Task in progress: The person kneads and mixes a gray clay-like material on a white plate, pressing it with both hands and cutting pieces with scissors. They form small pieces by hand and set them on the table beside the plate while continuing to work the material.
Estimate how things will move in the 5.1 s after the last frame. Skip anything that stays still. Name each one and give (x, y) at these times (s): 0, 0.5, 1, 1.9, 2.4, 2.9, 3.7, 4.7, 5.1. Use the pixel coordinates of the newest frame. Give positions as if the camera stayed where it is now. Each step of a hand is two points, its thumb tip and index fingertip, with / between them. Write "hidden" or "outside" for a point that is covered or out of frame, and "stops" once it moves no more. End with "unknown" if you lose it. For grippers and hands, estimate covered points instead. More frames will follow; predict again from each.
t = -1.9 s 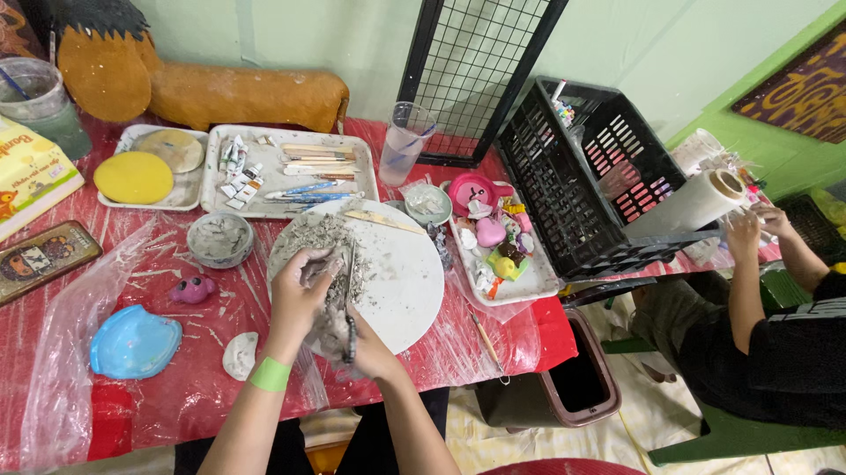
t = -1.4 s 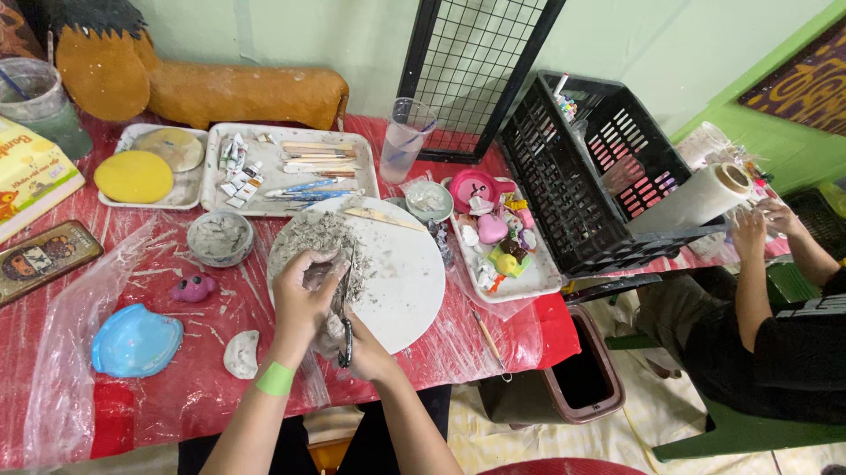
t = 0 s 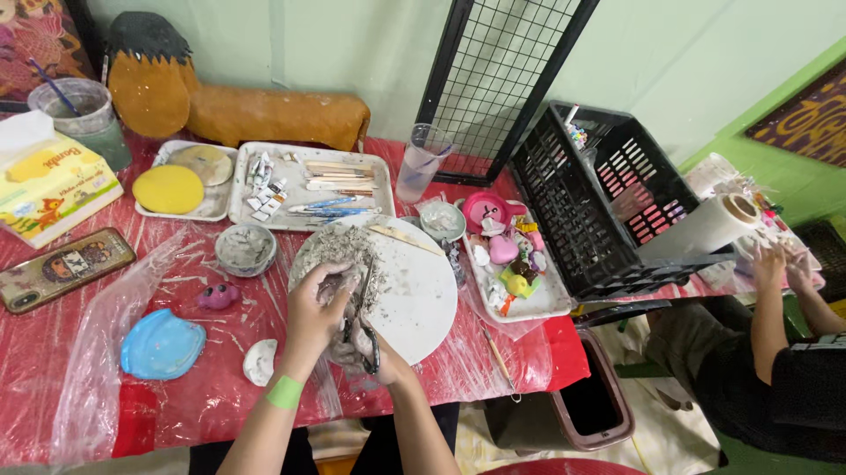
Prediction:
left hand: (352, 285)/(350, 267) (352, 276)/(347, 263) (354, 276)/(352, 258) (359, 283)/(357, 258) (358, 277)/(357, 255) (360, 279)/(356, 261) (358, 274)/(354, 260) (352, 272)/(349, 260) (348, 267)/(349, 253)
right hand: (356, 334)/(338, 327) (341, 320)/(332, 310) (351, 316)/(333, 314) (339, 313)/(325, 315) (356, 314)/(328, 328) (342, 309)/(326, 313) (342, 307)/(327, 311) (329, 316)/(323, 303) (346, 313)/(331, 320)

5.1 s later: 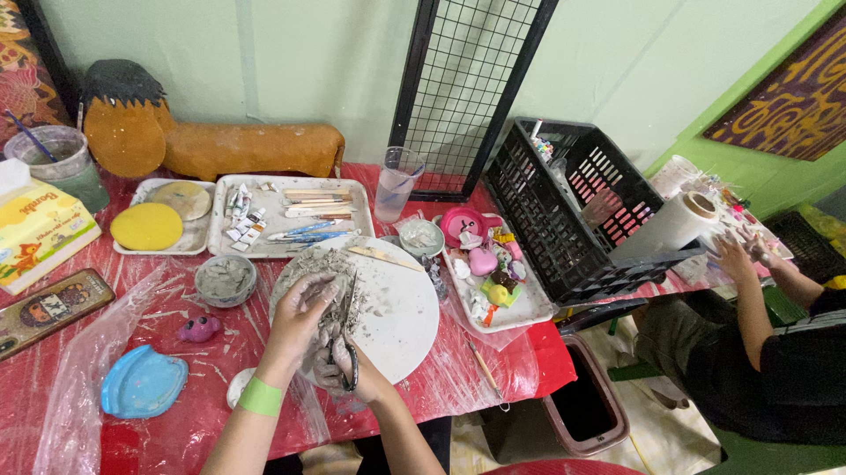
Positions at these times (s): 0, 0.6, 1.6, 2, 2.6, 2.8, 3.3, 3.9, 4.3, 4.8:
right hand: (332, 336)/(319, 345) (318, 352)/(316, 328) (327, 341)/(312, 345) (326, 334)/(316, 335) (331, 333)/(310, 363) (320, 334)/(306, 346) (315, 336)/(308, 321) (323, 329)/(311, 352) (312, 352)/(311, 329) (323, 333)/(319, 353)

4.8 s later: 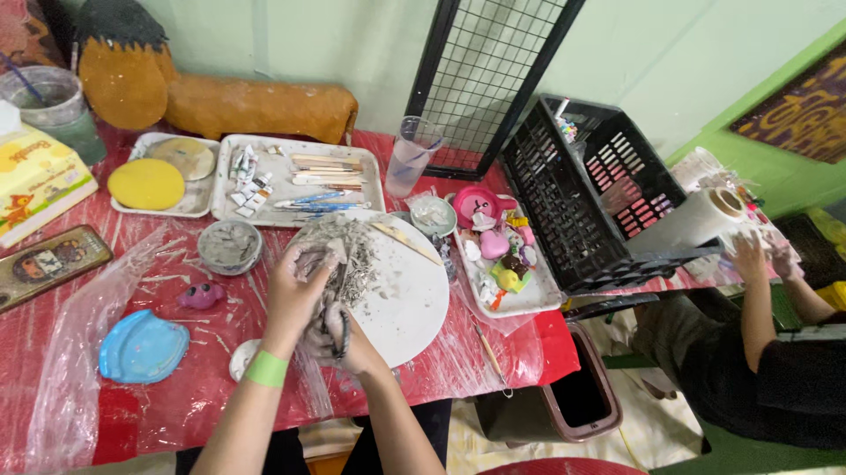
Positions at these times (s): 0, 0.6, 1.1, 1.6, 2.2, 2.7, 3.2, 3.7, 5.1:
black-handled scissors: (338, 303) (322, 302) (345, 303) (396, 314) (344, 324) (320, 318) (324, 318) (323, 322) (334, 317)
lump of gray clay: (313, 264) (300, 263) (299, 252) (317, 274) (311, 273) (293, 281) (293, 287) (296, 278) (304, 281)
left hand: (332, 263)/(325, 246) (313, 270)/(311, 245) (319, 256)/(314, 234) (334, 279)/(335, 256) (327, 275)/(327, 252) (309, 281)/(306, 265) (313, 285)/(312, 269) (314, 279)/(312, 263) (321, 280)/(318, 269)
right hand: (325, 306)/(321, 326) (296, 320)/(293, 313) (344, 308)/(315, 320) (392, 321)/(366, 318) (321, 347)/(325, 325) (295, 341)/(296, 329) (306, 334)/(304, 342) (305, 328)/(299, 338) (321, 323)/(307, 338)

